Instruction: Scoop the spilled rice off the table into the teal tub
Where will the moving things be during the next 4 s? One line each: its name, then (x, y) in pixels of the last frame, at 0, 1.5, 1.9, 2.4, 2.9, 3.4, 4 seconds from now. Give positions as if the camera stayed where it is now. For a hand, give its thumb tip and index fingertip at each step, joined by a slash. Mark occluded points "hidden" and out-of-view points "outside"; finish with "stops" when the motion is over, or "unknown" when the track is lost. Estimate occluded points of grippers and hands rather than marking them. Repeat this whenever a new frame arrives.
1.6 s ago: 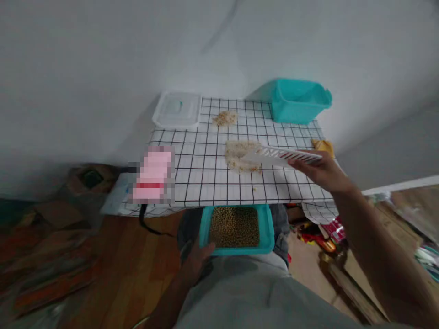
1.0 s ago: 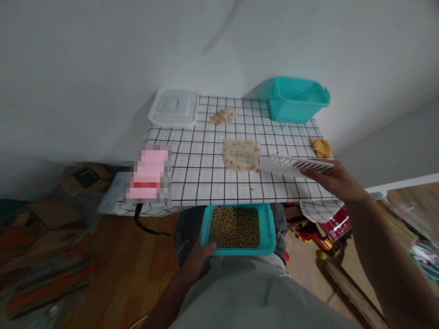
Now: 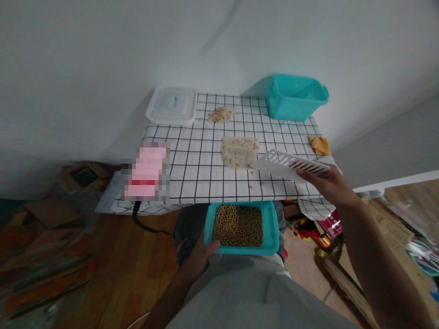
white slotted scraper: (289, 166) (284, 164) (285, 169) (284, 172) (280, 173) (283, 177) (276, 177)
right hand: (299, 173)/(293, 168) (291, 168)/(288, 162) (294, 172)/(290, 169) (293, 177)/(289, 172) (289, 178)/(284, 172) (290, 184)/(284, 176) (285, 182)/(278, 176)

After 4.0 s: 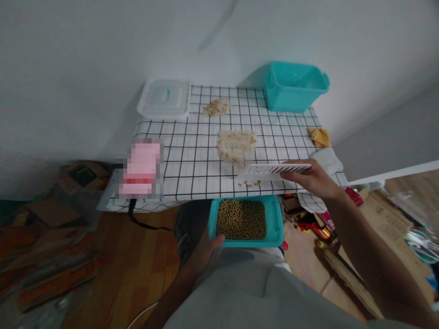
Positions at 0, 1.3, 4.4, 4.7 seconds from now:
teal tub of beans: (246, 221) (222, 264) (317, 132) (309, 129)
white slotted scraper: (274, 171) (332, 185) hidden (290, 206)
left hand: (224, 234)/(227, 217) (173, 273)/(187, 268) (311, 139)/(303, 137) (261, 184)/(268, 150)
right hand: (283, 176)/(275, 170) (344, 199)/(345, 183) unknown

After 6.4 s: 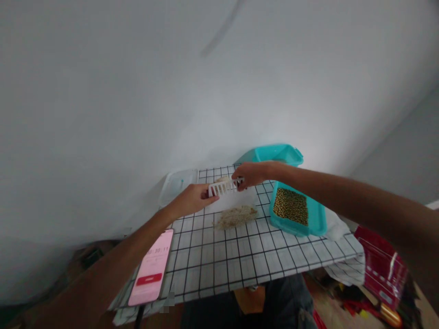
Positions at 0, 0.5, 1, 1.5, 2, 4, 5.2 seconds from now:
white slotted scraper: (230, 194) (234, 194) (232, 203) (233, 194) (248, 193) (216, 223) (233, 214)
larger pile of rice: (236, 217) (236, 217) (238, 214) (237, 215) (237, 215) (238, 230) (230, 223)
left hand: (219, 198)/(221, 195) (225, 196)/(225, 196) (221, 204)/(223, 202) (223, 190)/(227, 186) (246, 193)/(253, 193) (213, 201)/(219, 200) (215, 221)/(215, 222)
right hand: (242, 190)/(239, 188) (246, 191)/(247, 193) (245, 203)/(247, 204) (246, 199)/(246, 198) (252, 216)/(248, 194) (216, 218)/(217, 202) (237, 208)/(232, 210)

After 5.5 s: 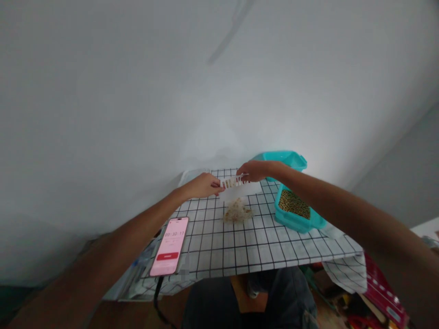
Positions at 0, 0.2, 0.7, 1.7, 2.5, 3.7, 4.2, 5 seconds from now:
teal tub of beans: (298, 207) (298, 207) (298, 207) (298, 207) (298, 207) (298, 207) (301, 203) (285, 291)
white slotted scraper: (238, 187) (233, 187) (235, 200) (242, 245) (246, 240) (349, 190) (324, 200) (330, 276)
left hand: (224, 191)/(224, 194) (225, 190)/(222, 195) (227, 202)/(221, 209) (208, 226)/(211, 211) (172, 272)/(179, 264) (285, 218)/(267, 198) (296, 207)/(293, 204) unknown
right hand: (243, 181)/(239, 184) (243, 182)/(239, 183) (245, 197)/(242, 197) (260, 238)/(254, 238) (251, 232)/(250, 234) (358, 186)/(351, 186) (339, 201)/(321, 194) (357, 290)/(327, 251)

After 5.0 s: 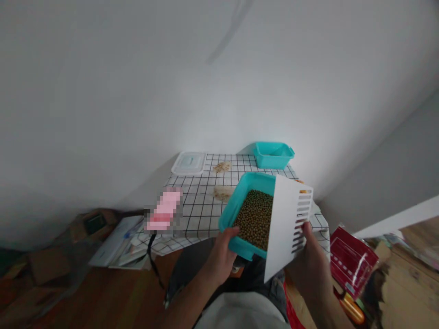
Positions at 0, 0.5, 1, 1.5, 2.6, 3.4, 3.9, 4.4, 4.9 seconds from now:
teal tub of beans: (256, 243) (231, 307) (232, 273) (236, 269) (231, 264) (230, 265) (226, 266) (231, 265) (237, 264)
white slotted scraper: (287, 224) (330, 207) (265, 200) (260, 199) (255, 201) (244, 227) (257, 182) (259, 185) (257, 191)
right hand: (303, 230)/(289, 209) (328, 219)/(331, 205) (273, 204)/(271, 200) (267, 201)/(267, 198) (261, 204)/(262, 200) (255, 230)/(245, 226) (264, 185)/(265, 182) (265, 187)/(266, 185) (262, 192)/(264, 191)

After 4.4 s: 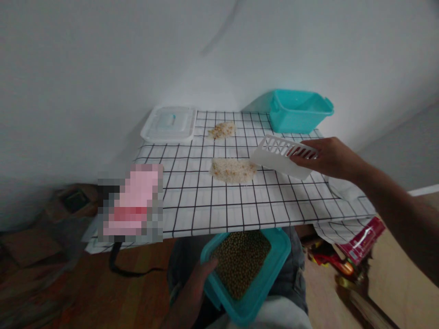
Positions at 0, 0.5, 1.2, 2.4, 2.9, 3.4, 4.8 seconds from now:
teal tub of beans: (244, 268) (252, 266) (270, 263) (258, 264) (257, 263) (258, 263) (252, 263)
white slotted scraper: (284, 157) (282, 166) (329, 195) (290, 173) (288, 181) (320, 194) (286, 190)
right hand: (296, 160)/(295, 157) (293, 169)/(293, 166) (344, 200)/(343, 192) (301, 175)/(307, 173) (298, 180)/(298, 175) (329, 195)/(328, 187) (299, 193)/(298, 185)

